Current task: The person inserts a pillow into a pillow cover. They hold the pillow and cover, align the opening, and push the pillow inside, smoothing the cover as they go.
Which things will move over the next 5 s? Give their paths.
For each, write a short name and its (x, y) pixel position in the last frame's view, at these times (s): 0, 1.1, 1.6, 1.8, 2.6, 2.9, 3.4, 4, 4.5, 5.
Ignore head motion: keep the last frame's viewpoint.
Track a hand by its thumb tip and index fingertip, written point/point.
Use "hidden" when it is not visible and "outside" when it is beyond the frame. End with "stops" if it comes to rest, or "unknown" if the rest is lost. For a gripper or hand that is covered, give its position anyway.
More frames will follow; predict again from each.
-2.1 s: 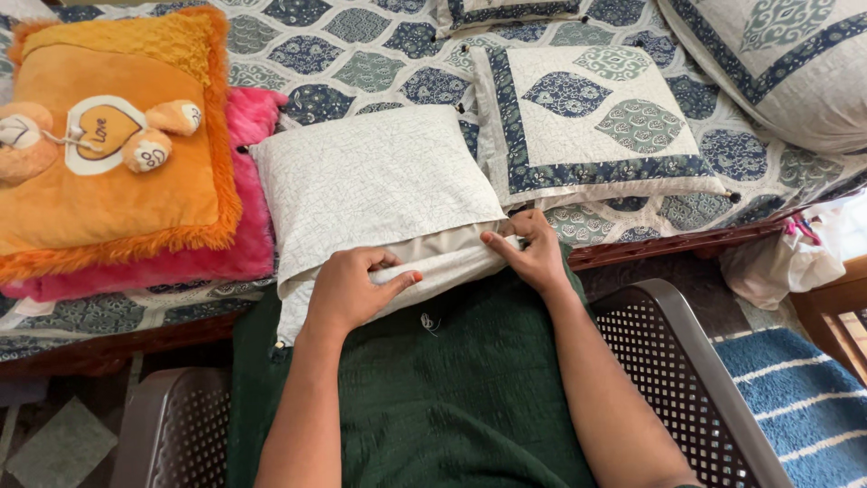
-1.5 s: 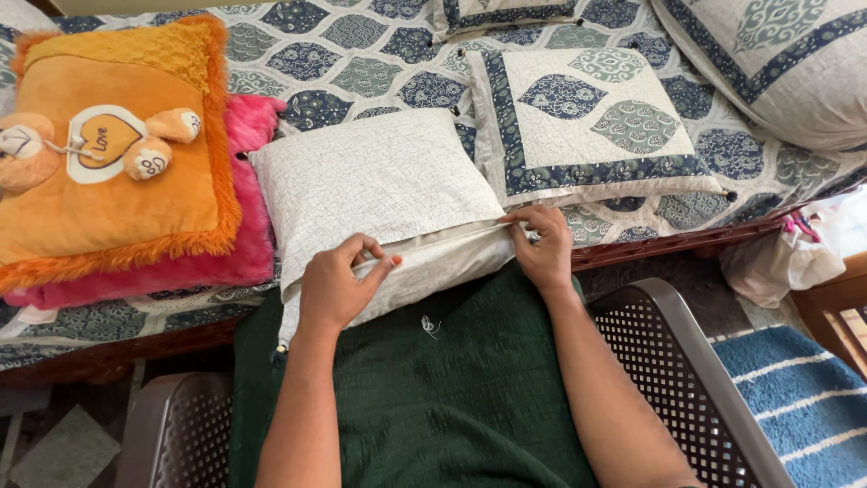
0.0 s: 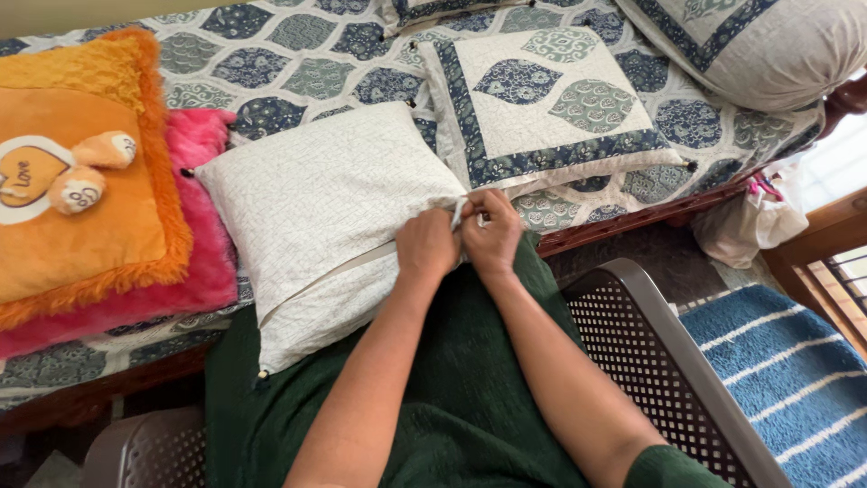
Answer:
pillow in white crackle-patterned cover: (328, 221) (326, 222) (326, 221) (324, 220) (332, 213) (346, 171) (327, 187) (334, 190) (346, 190) (342, 194)
left hand: (459, 228)/(448, 228) (460, 234)/(449, 234) (461, 240)/(446, 235) (457, 245)/(444, 235) (297, 234)/(240, 220) (308, 214)/(242, 183) (285, 212)/(244, 201) (292, 213)/(248, 212) (333, 244)/(277, 212) (317, 255)/(306, 249)
right hand: (473, 209)/(470, 210) (457, 208)/(461, 198) (456, 208)/(460, 198) (454, 207)/(459, 200) (419, 193)/(442, 198) (450, 150)/(459, 167) (419, 169)/(436, 181) (436, 173)/(443, 184) (408, 185)/(421, 183) (365, 245)/(364, 237)

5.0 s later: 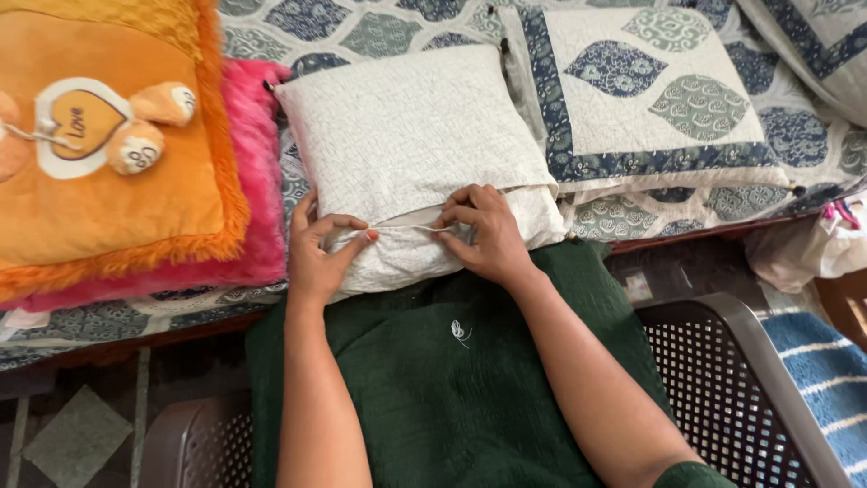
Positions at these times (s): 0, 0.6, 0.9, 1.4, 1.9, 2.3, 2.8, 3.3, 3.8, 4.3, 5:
pillow in white crackle-patterned cover: (417, 160) (421, 130) (422, 136) (425, 138) (420, 135) (416, 135) stops
left hand: (376, 237)/(361, 226) (340, 183)/(333, 186) (327, 182)/(322, 184) stops
right hand: (441, 235)/(442, 225) (446, 199)/(449, 192) (446, 283)/(436, 272) (404, 344)/(422, 280) (428, 305)/(435, 263) (445, 286)/(436, 271) (412, 304)/(415, 284) (422, 303)/(439, 272) (430, 304)/(436, 286) (430, 273)/(431, 262) (453, 357)/(440, 341)

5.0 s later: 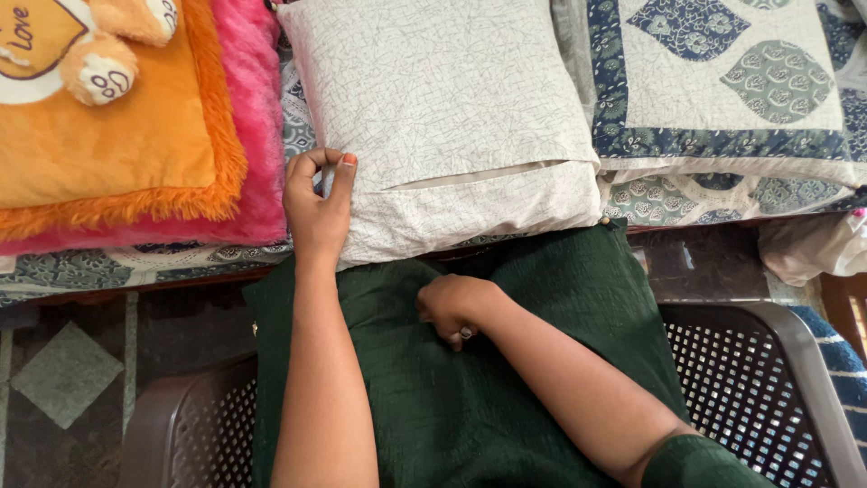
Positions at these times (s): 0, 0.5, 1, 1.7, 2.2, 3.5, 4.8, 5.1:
small tangle of white thread: (465, 333) (537, 262) hidden hidden hidden hidden hidden hidden
left hand: (352, 157)/(343, 161) (355, 157)/(345, 161) (357, 157)/(344, 161) (411, 188)/(387, 167) (398, 173)/(387, 172) (386, 175)/(374, 173) (406, 192)/(389, 190) (420, 197)/(404, 195)
right hand: (463, 346)/(449, 328) (519, 256)/(511, 249) (612, 202)/(644, 146) (446, 190)/(457, 169) (409, 215)/(409, 182) (452, 210)/(454, 188) (471, 170)/(484, 162) (472, 165)/(486, 154)

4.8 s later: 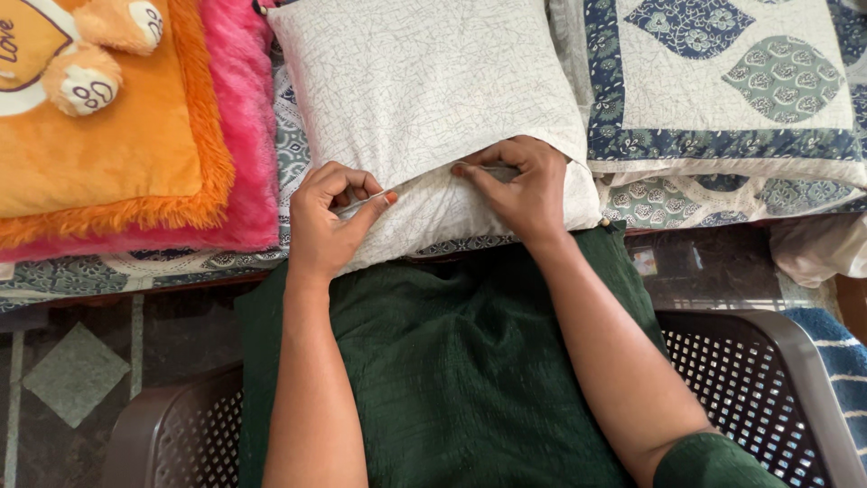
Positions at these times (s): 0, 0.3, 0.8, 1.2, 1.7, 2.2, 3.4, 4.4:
left hand: (393, 196)/(376, 193) (407, 200)/(391, 198) (455, 170)/(447, 155) (456, 178)/(450, 169) (474, 173)/(470, 146) (477, 173)/(476, 168) (486, 173)/(484, 163) (495, 178)/(489, 176)
right hand: (459, 173)/(472, 164) (460, 167)/(474, 157) (470, 168)/(481, 156) (511, 174)/(511, 164) (498, 162)/(496, 156) (533, 186)/(536, 165) (520, 167)/(539, 156) (574, 135)/(573, 137)

